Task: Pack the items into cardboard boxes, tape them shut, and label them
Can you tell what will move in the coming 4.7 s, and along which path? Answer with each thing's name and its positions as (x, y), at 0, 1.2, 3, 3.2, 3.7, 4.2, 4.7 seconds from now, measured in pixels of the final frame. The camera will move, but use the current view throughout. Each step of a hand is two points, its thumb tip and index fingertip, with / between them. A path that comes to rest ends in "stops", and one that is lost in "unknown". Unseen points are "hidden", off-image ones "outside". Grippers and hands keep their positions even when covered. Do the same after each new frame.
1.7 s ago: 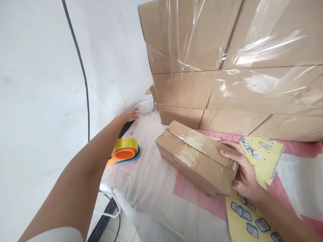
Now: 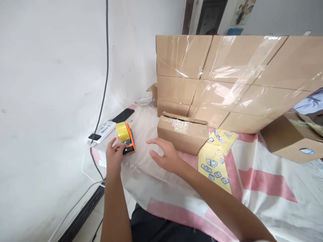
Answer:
orange tape dispenser with yellow roll: (125, 137) (128, 140) (134, 139) stops
left hand: (124, 143)/(116, 138) (126, 142)/(117, 137) (138, 162)/(130, 170) (139, 166)/(131, 174) (139, 174)/(130, 185) (140, 167)/(137, 165) (141, 164)/(140, 168)
right hand: (149, 152)/(146, 145) (120, 138)/(120, 137) (137, 122)/(134, 134) stops

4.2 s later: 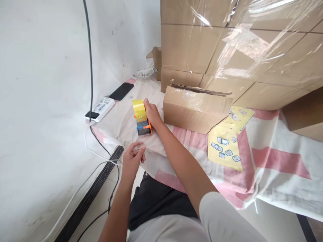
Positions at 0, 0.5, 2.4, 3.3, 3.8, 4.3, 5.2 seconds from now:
orange tape dispenser with yellow roll: (138, 117) (137, 118) hidden (144, 117) (143, 113) (142, 108) (142, 108)
strip of clear tape: (141, 140) (144, 142) (145, 135) (146, 134) (140, 140) (143, 136) (267, 139)
left hand: (146, 145)/(143, 144) (147, 143)/(146, 147) (150, 137)/(152, 138) (152, 136)/(155, 136) (137, 139)/(140, 138) (144, 139)/(148, 139) (155, 107)/(155, 110)

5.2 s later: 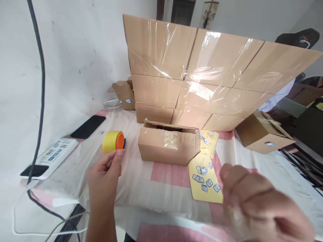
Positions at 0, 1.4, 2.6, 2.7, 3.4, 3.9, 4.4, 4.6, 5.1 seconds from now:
long brown cardboard box: (169, 144) (168, 144) (168, 141) (167, 140) (166, 138) (162, 140) (165, 141) (163, 142) (173, 141)
strip of clear tape: (234, 216) (166, 131) hidden hidden hidden hidden hidden hidden hidden
small blue-edged label sticker: hidden hidden (206, 170) (208, 169) (188, 148) (186, 151) (187, 152) (187, 153) (204, 163)
left hand: (128, 155)/(129, 155) (149, 152)/(166, 142) (160, 155)/(172, 143) (159, 155)/(171, 144) (157, 150)/(164, 143) (156, 150)/(157, 147) (155, 152)/(159, 149) (155, 153)/(159, 150) (150, 162)/(152, 153)
right hand: (224, 196)/(219, 203) (171, 132)/(170, 133) (208, 169)/(206, 172) (210, 167)/(209, 170) (192, 159)/(186, 152) (189, 165)/(183, 149) (186, 170)/(185, 149) (182, 173)/(186, 146) (190, 177)/(210, 136)

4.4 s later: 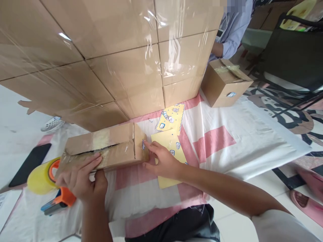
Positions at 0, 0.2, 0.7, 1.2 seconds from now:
long brown cardboard box: (103, 149) (100, 151) (85, 156) (258, 131)
small blue-edged label sticker: (143, 145) (143, 145) (148, 156) hidden
left hand: (99, 165)/(101, 160) (99, 166)/(101, 161) (98, 177)/(81, 175) (97, 172)/(82, 166)
right hand: (143, 165)/(142, 141) (140, 170)/(141, 138) (136, 179)/(147, 121) (243, 151)/outside

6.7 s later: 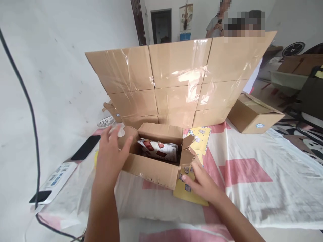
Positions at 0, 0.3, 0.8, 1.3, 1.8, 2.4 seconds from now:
long brown cardboard box: (156, 156) (155, 157) (158, 149) (159, 151) (159, 151) (158, 153)
left hand: (135, 139)/(129, 127) (146, 174)/(137, 140) (135, 147)/(131, 136) (152, 159)/(152, 144) (159, 162)/(155, 147) (145, 159)/(141, 145)

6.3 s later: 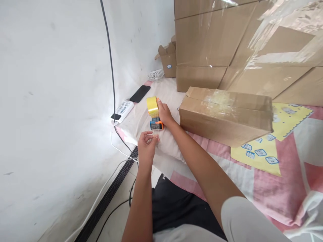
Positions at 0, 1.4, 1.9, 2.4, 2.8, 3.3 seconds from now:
orange tape dispenser with yellow roll: hidden hidden (149, 117) (152, 113) (149, 110) (150, 110)
strip of clear tape: (156, 134) (155, 142) (150, 139) (155, 139) (151, 145) (146, 150)
left hand: (159, 134)/(152, 133) (159, 149)/(156, 153) (151, 141)/(151, 144) (154, 136)/(153, 140) (149, 142)/(148, 144) (144, 147)/(144, 149)

